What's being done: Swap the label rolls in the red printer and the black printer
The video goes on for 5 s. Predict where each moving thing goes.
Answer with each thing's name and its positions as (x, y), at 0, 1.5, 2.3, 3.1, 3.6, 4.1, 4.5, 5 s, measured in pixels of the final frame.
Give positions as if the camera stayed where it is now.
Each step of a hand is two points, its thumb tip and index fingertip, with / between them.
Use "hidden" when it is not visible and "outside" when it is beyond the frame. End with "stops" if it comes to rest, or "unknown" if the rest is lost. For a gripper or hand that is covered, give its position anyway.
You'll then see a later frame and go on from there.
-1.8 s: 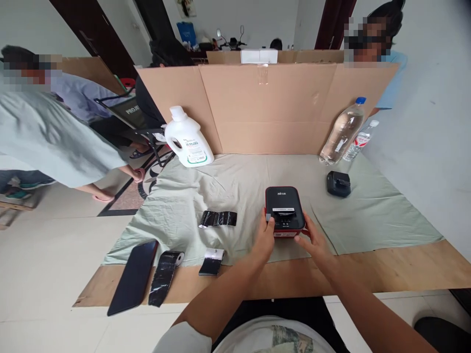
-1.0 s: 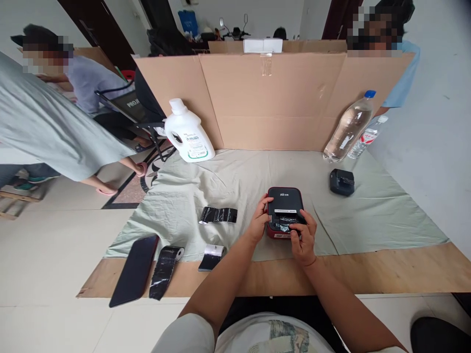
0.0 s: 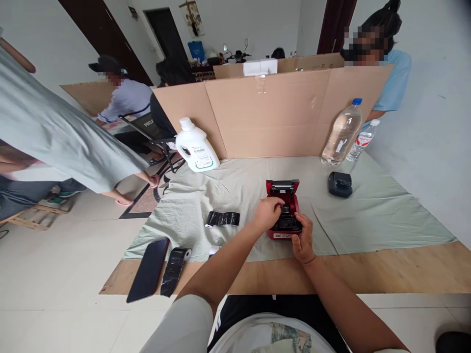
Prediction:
black label roll: (284, 209) (204, 201) (205, 208) stops
black label roll: (223, 219) (223, 219) (236, 231) (284, 208) (284, 213) (285, 209) (285, 209) (284, 212)
left hand: (278, 206)/(285, 204) (210, 206)/(210, 205) (232, 228)/(233, 222) (284, 211)/(285, 205) (285, 210)/(285, 208) (284, 212)/(287, 204) (288, 210)/(290, 204) (286, 211)/(286, 207)
right hand: (295, 235)/(297, 216) (294, 231)/(294, 217) (295, 230)/(294, 218) (291, 233)/(291, 223) stops

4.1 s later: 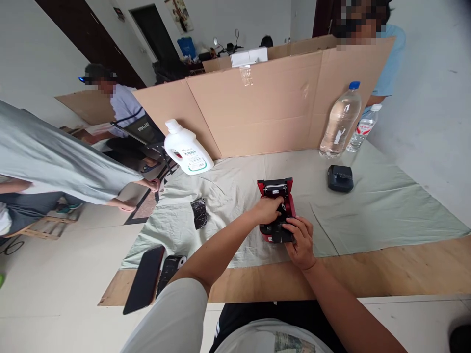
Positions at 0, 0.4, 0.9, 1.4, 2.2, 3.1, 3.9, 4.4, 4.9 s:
red and black label printer: (277, 214) (277, 214) (277, 213) (278, 214) (278, 213) (238, 188) (212, 185) stops
small black label printer: (340, 177) (340, 177) (340, 177) (340, 177) (340, 177) (340, 177) (340, 177) (330, 178) (271, 219)
left hand: (279, 213)/(282, 205) (283, 211)/(285, 204) (282, 212)/(282, 207) (263, 191)/(264, 177) (268, 230)/(267, 213) (223, 194)/(219, 185) (224, 201)/(220, 193) (277, 240)/(277, 223) (265, 234)/(263, 217)
right hand: (287, 236)/(283, 226) (288, 235)/(283, 226) (284, 236)/(284, 225) (279, 239)/(280, 229) (276, 234)/(291, 214) (234, 207)/(243, 184) (293, 177)/(301, 164) (323, 184)/(343, 172) (266, 230)/(277, 215)

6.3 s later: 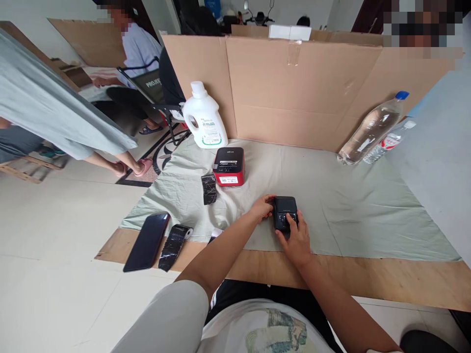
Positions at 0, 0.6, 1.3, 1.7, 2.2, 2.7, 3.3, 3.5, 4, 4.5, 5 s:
small black label printer: (285, 214) (287, 215) (288, 213) (286, 213) (287, 216) (283, 214) (285, 214) (285, 213) (292, 214) (292, 210) (294, 211)
white label roll with black tail: (216, 234) (216, 234) (216, 234) (216, 234) (216, 234) (216, 234) (228, 247) (242, 246) (288, 215) (289, 209) (286, 207)
black label roll with purple-white print: hidden hidden (286, 203) (285, 204) (286, 208) (197, 231) (203, 228) stops
left hand: (272, 211)/(277, 196) (279, 212)/(276, 194) (283, 200)/(286, 199) (286, 210)/(286, 208) (286, 207)/(285, 198) (204, 228)/(210, 219) (224, 243)/(235, 238) (239, 246)/(244, 238) (285, 216)/(287, 209) (286, 205)/(286, 204) (285, 188)/(284, 179)
right hand: (279, 229)/(287, 215) (276, 229)/(293, 209) (278, 228)/(294, 210) (278, 228)/(296, 210) (278, 229)/(298, 209) (277, 229)/(297, 209) (278, 229)/(296, 209) (277, 230)/(294, 210) (293, 232)/(286, 225) (293, 222)/(289, 217) (290, 224)/(289, 217)

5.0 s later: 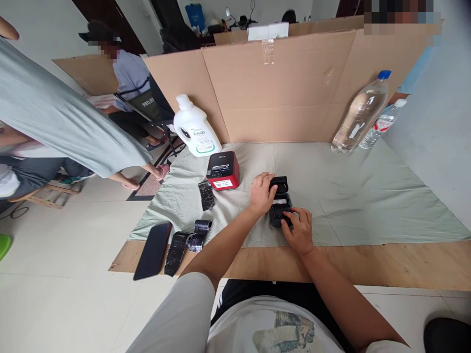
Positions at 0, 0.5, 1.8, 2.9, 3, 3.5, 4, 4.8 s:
red and black label printer: (223, 170) (223, 170) (223, 170) (229, 174) (240, 173) (284, 203) stops
small black label printer: (280, 206) (281, 209) (337, 169) (353, 174) stops
left hand: (276, 185)/(275, 176) (279, 215)/(281, 202) (283, 221)/(284, 207) (212, 170)/(217, 167) (223, 176)/(225, 170) (269, 211)/(266, 199) (268, 209)/(275, 192) (270, 207)/(269, 186)
right hand: (284, 220)/(284, 213) (282, 221)/(286, 210) (328, 177)/(349, 165) (234, 185)/(237, 168) (247, 189)/(251, 171) (297, 229)/(303, 208) (292, 214)/(292, 214) (299, 219)/(301, 199)

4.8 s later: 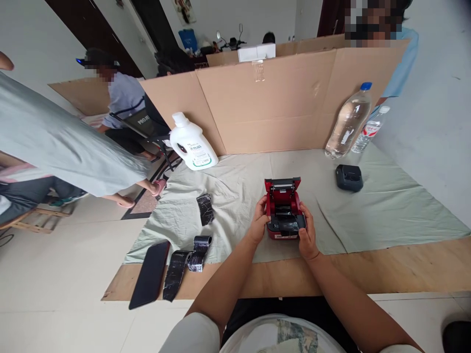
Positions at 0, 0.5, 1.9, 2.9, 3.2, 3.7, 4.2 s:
black label roll: (205, 209) (205, 209) (221, 194) (282, 209) (283, 207) (284, 213) (284, 214)
black label roll: (283, 211) (286, 211) (212, 218) stops
left hand: (270, 218)/(268, 196) (285, 210)/(286, 209) (222, 199)/(224, 191) (285, 209)/(282, 200) (285, 209)/(281, 201) (284, 210)/(284, 211) (269, 195)/(269, 179)
right hand: (301, 227)/(301, 207) (309, 220)/(302, 205) (306, 220)/(308, 205) (296, 229)/(289, 224) (297, 229)/(291, 225) (295, 230)/(290, 225) (292, 234)/(290, 227)

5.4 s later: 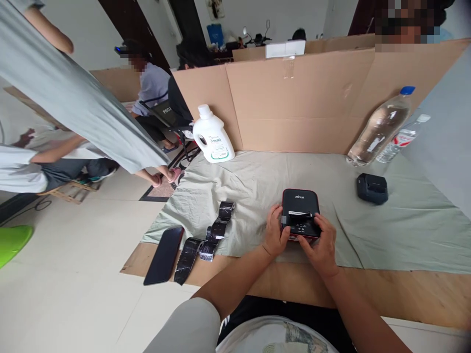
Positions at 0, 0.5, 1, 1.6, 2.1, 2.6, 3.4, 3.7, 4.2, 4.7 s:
red and black label printer: (300, 214) (269, 188) (234, 174) stops
small black label printer: (372, 188) (372, 188) (372, 188) (368, 186) (313, 203) (294, 216) stops
left hand: (288, 227)/(281, 207) (259, 196)/(254, 185) (224, 176)/(224, 173) (292, 225)/(293, 212) (289, 232)/(291, 215) (278, 227)/(284, 208) (285, 211)/(287, 198) (284, 212)/(287, 198) (285, 210)/(285, 203) (287, 206)/(287, 189)
right hand: (299, 235)/(317, 217) (266, 204)/(283, 185) (232, 192)/(242, 173) (358, 189)/(384, 180) (310, 209)/(325, 192) (286, 229)/(298, 209) (290, 231)/(295, 216) (290, 231)/(295, 216) (286, 230)/(301, 207) (288, 230)/(298, 211)

